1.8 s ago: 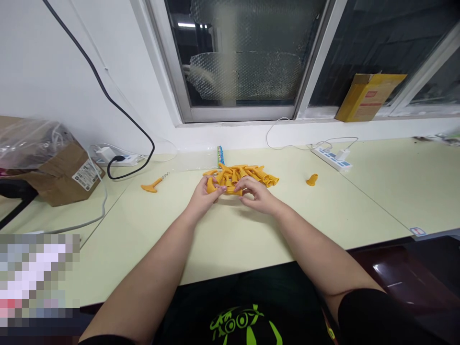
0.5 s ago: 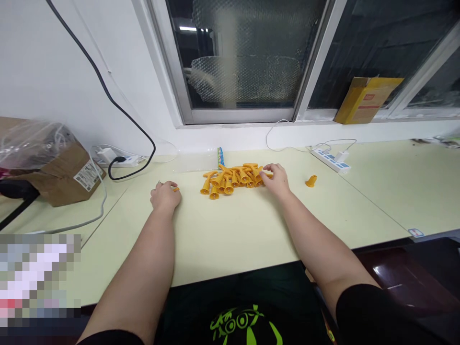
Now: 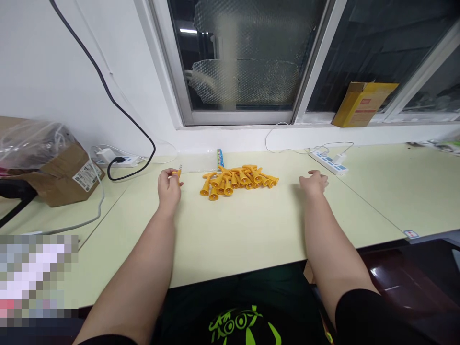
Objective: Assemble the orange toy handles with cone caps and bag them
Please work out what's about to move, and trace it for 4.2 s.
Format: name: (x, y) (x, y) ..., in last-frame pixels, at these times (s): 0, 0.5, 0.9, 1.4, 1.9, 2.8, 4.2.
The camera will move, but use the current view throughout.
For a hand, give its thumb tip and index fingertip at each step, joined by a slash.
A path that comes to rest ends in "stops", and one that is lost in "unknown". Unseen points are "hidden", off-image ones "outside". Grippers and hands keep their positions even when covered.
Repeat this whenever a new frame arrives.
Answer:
orange T-handle with metal screw: (176, 173) (203, 186) (212, 187) (218, 190) (219, 193) (215, 189) (213, 191)
orange cone cap: (291, 178) (270, 173) (245, 185) (239, 191) (242, 196) (236, 191) (236, 195)
left hand: (176, 175)/(177, 172) (198, 172)/(199, 176) (205, 174)/(208, 177) (230, 192)/(217, 186) (234, 200)/(218, 189) (229, 194)/(212, 186) (228, 192)/(213, 186)
right hand: (302, 181)/(309, 174) (271, 174)/(273, 162) (244, 190)/(244, 183) (238, 196)/(238, 188) (237, 189)/(237, 197) (235, 197)/(237, 187) (234, 202)/(232, 191)

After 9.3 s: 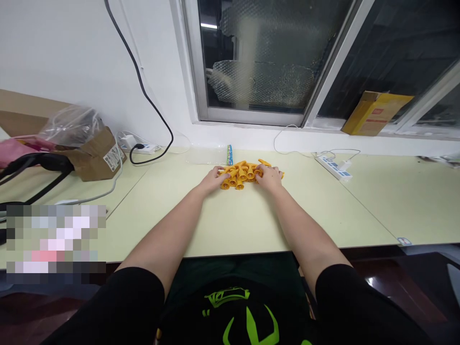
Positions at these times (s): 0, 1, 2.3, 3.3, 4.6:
clear plastic bag with colorful header: (211, 155) (211, 155) (211, 154) (191, 166) (213, 196)
orange handle with cone cap: hidden (239, 178) (239, 178) (263, 182) (254, 188)
left hand: (230, 176)/(225, 171) (232, 180)/(232, 174) (219, 165)/(219, 163) (179, 140)/(171, 146) (201, 201)/(207, 200)
right hand: (257, 175)/(257, 170) (250, 172)/(253, 177) (245, 177)/(245, 179) (258, 170)/(258, 172) (244, 187)/(242, 189)

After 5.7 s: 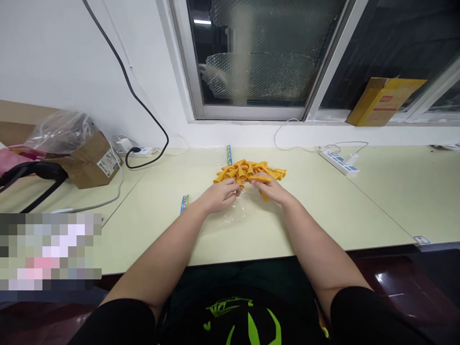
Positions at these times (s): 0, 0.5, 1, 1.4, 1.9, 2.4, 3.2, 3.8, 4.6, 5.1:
orange handle with cone cap: (262, 187) (242, 193) (238, 203) (231, 214) (224, 217) (198, 205) stops
orange handle with cone cap: hidden hidden hidden hidden hidden (251, 172) (259, 158) (258, 186) (237, 201) (209, 192)
left hand: (232, 195)/(237, 197) (234, 196)/(238, 198) (235, 195)/(239, 198) (238, 197)/(243, 199) (238, 195)/(241, 198) (236, 194)/(240, 196) (236, 195)/(240, 197) (232, 190)/(236, 194) (236, 192)/(243, 191) (242, 199)/(249, 201)
right hand: (253, 182)/(251, 183) (248, 178)/(250, 179) (242, 194)/(250, 198) (235, 211)/(234, 207) (234, 201)/(234, 202) (248, 178)/(246, 170) (255, 175)/(264, 171) (249, 180)/(253, 184) (235, 199)/(232, 192) (234, 209)/(228, 203)

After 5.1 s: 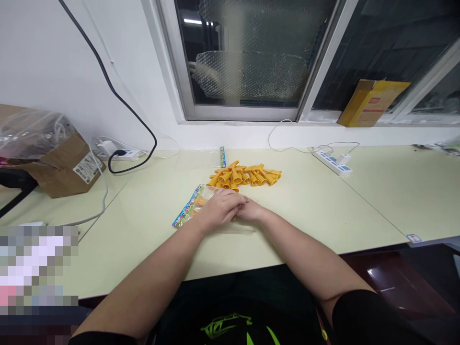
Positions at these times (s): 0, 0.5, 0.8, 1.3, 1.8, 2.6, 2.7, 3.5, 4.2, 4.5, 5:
clear plastic bag with colorful header: (213, 212) (213, 209) (212, 207) (210, 208) (209, 210) (207, 208) (207, 208) (202, 209) (205, 206) stops
orange handle with cone cap: hidden (272, 176) (269, 176) (275, 170) (261, 178) (247, 201) (246, 194) (226, 199) (199, 190) stops
left hand: (238, 205)/(245, 207) (236, 202)/(240, 204) (231, 197)/(235, 199) (239, 204)/(232, 201) (234, 209)/(240, 206) (228, 196)/(234, 191) (228, 196)/(233, 190) (229, 195)/(232, 195) (231, 197)/(234, 198) stops
right hand: (229, 215)/(223, 209) (238, 206)/(238, 209) (265, 181)/(265, 174) (273, 170)/(277, 165) (265, 172)/(259, 171) (244, 194)/(247, 191) (249, 193)/(250, 185) (223, 201)/(234, 198) (238, 195)/(234, 197) (269, 178)/(266, 169) (278, 176)/(279, 179)

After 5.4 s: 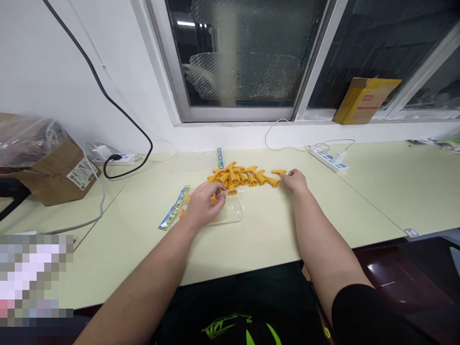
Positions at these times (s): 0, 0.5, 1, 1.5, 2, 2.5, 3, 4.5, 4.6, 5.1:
orange handle with cone cap: (280, 172) (268, 165) (239, 195) (237, 210) (234, 211) hidden hidden hidden hidden hidden
orange handle with cone cap: hidden hidden hidden hidden hidden hidden hidden (286, 170) (283, 171) (249, 203)
left hand: (223, 195)/(225, 194) (227, 200)/(231, 202) (227, 198)/(230, 198) (229, 198)/(232, 198) (235, 203)/(240, 203) (236, 203)/(242, 205) (236, 204)/(242, 207) (230, 197)/(234, 198) (230, 197)/(233, 197) (226, 194)/(229, 193)
right hand: (284, 176)/(289, 175) (272, 169)/(265, 167) (244, 208)/(235, 197) (239, 212)/(235, 203) (236, 215)/(231, 208) (230, 214)/(233, 216) unknown

